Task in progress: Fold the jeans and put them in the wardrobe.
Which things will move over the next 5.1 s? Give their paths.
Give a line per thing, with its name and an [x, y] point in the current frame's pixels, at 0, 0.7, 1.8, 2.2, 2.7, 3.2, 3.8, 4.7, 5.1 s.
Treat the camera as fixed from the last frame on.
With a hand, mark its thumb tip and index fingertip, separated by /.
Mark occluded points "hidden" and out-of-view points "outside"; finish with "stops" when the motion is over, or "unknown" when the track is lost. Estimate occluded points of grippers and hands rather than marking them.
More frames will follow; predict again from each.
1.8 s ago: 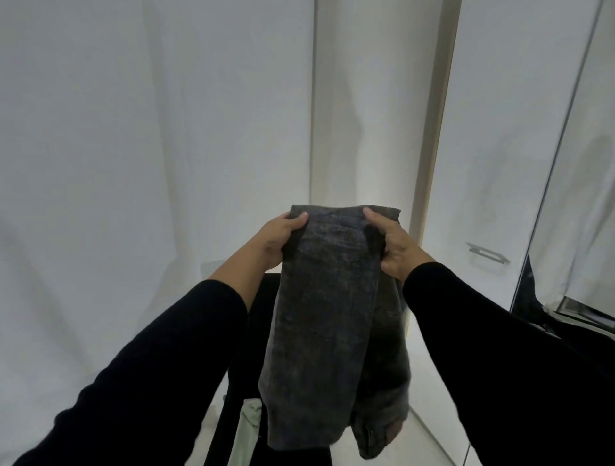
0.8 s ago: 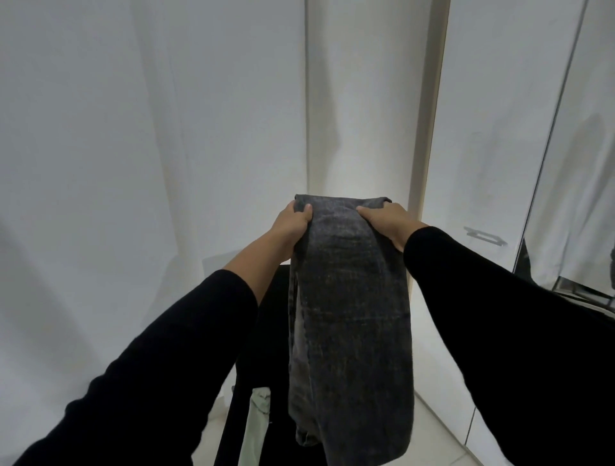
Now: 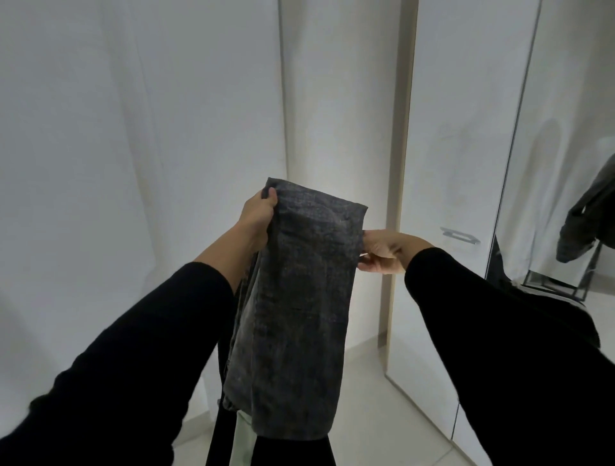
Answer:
dark grey jeans: [298, 307] [311, 312] [302, 303] [281, 324] [270, 414] [276, 383] [271, 419] [273, 461] [273, 458]
left hand: [274, 188]/[279, 194] [269, 189]/[273, 194] [274, 191]/[256, 179] [270, 233]/[256, 217] [261, 329]/[245, 309] [255, 331]/[254, 326] [242, 393]/[243, 384] outside outside
right hand: [341, 255]/[340, 252] [344, 226]/[335, 224] [332, 205]/[340, 194] [312, 236]/[330, 218] [296, 328]/[298, 320] [294, 330]/[292, 323] [288, 387]/[285, 379] [285, 447]/[284, 413] [283, 441]/[292, 402]

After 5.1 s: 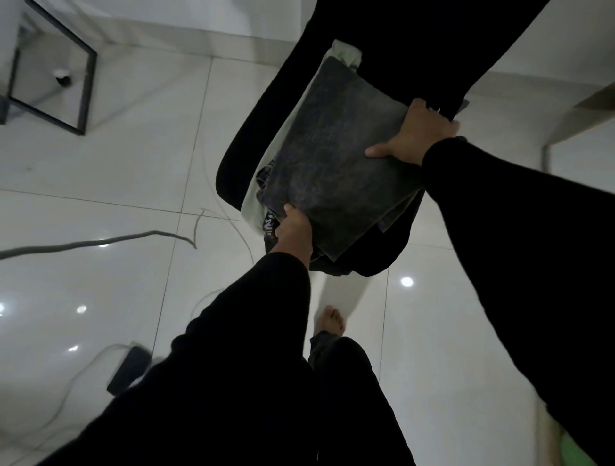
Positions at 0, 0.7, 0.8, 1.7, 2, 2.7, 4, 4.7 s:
dark grey jeans: [341, 159] outside outside hidden hidden outside outside outside
left hand: [287, 204]/[296, 216] outside/[365, 47] unknown
right hand: [366, 148]/[416, 101] outside unknown

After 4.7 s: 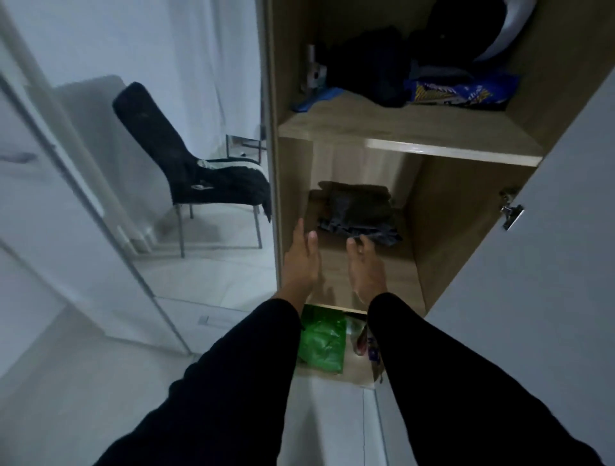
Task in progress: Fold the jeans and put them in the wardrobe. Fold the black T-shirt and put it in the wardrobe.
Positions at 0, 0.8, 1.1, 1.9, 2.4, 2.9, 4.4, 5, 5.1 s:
left hand: [312, 231]/[300, 217] outside unknown
right hand: [350, 239]/[361, 235] outside/[30, 460] outside outside outside outside unknown

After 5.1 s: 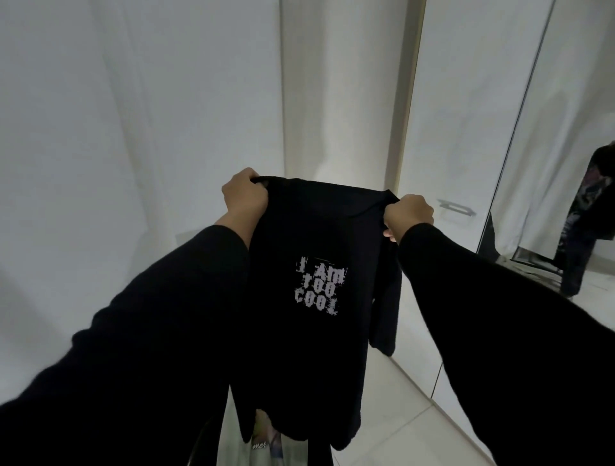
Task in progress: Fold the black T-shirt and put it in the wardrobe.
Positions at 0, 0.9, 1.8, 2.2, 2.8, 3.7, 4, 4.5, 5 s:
black T-shirt with white lettering: [309, 303] [338, 282] [326, 289] [294, 304] [263, 285] [261, 340] [271, 427] [274, 417] [280, 433]
left hand: [251, 185]/[260, 184] [270, 172]/[277, 175] [283, 158]/[306, 165] [255, 175]/[277, 182] [235, 189]/[251, 198] [246, 304]/[253, 309] [247, 398]/[260, 405] [242, 364]/[250, 368] [252, 394]/[232, 403]
right hand: [394, 214]/[390, 212] [399, 184]/[393, 187] [380, 172]/[359, 178] [339, 186]/[323, 198] [294, 201]/[283, 209] [281, 306]/[270, 319] [288, 398]/[285, 416] [293, 361]/[294, 373] [289, 380]/[307, 384]

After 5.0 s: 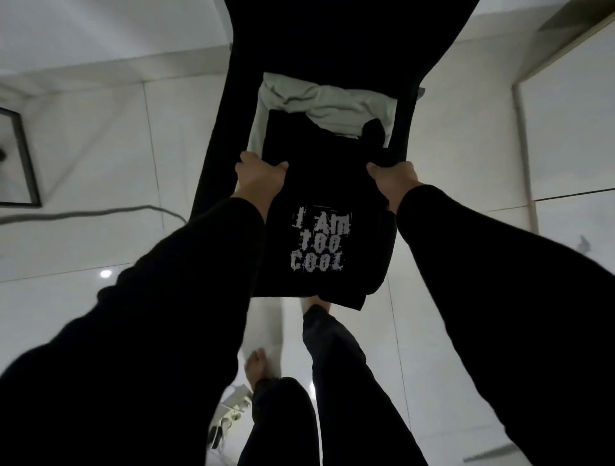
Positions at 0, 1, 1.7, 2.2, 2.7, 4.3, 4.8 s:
black T-shirt with white lettering: [322, 216] [317, 225] hidden hidden hidden outside outside
left hand: [288, 161]/[254, 160] [276, 256]/[278, 252] unknown
right hand: [362, 160]/[389, 171] [398, 164]/[392, 167] unknown

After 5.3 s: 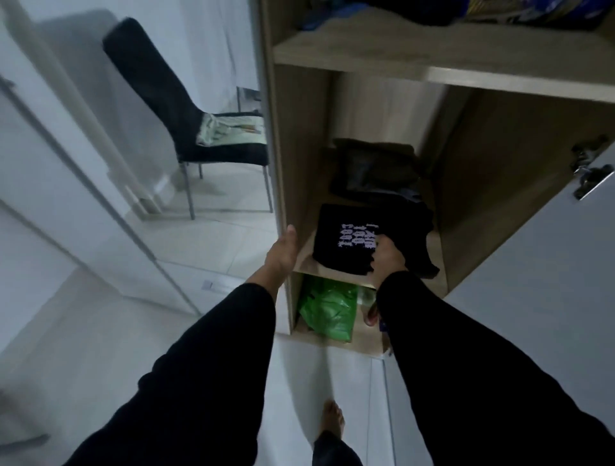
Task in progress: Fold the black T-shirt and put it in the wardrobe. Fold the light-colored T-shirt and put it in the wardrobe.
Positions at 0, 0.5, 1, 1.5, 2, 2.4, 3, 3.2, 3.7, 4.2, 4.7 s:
left hand: [292, 224]/[294, 234] outside outside outside outside outside outside outside unknown
right hand: [371, 233]/[367, 247] [41, 374]/[79, 361] outside outside outside outside outside outside outside unknown

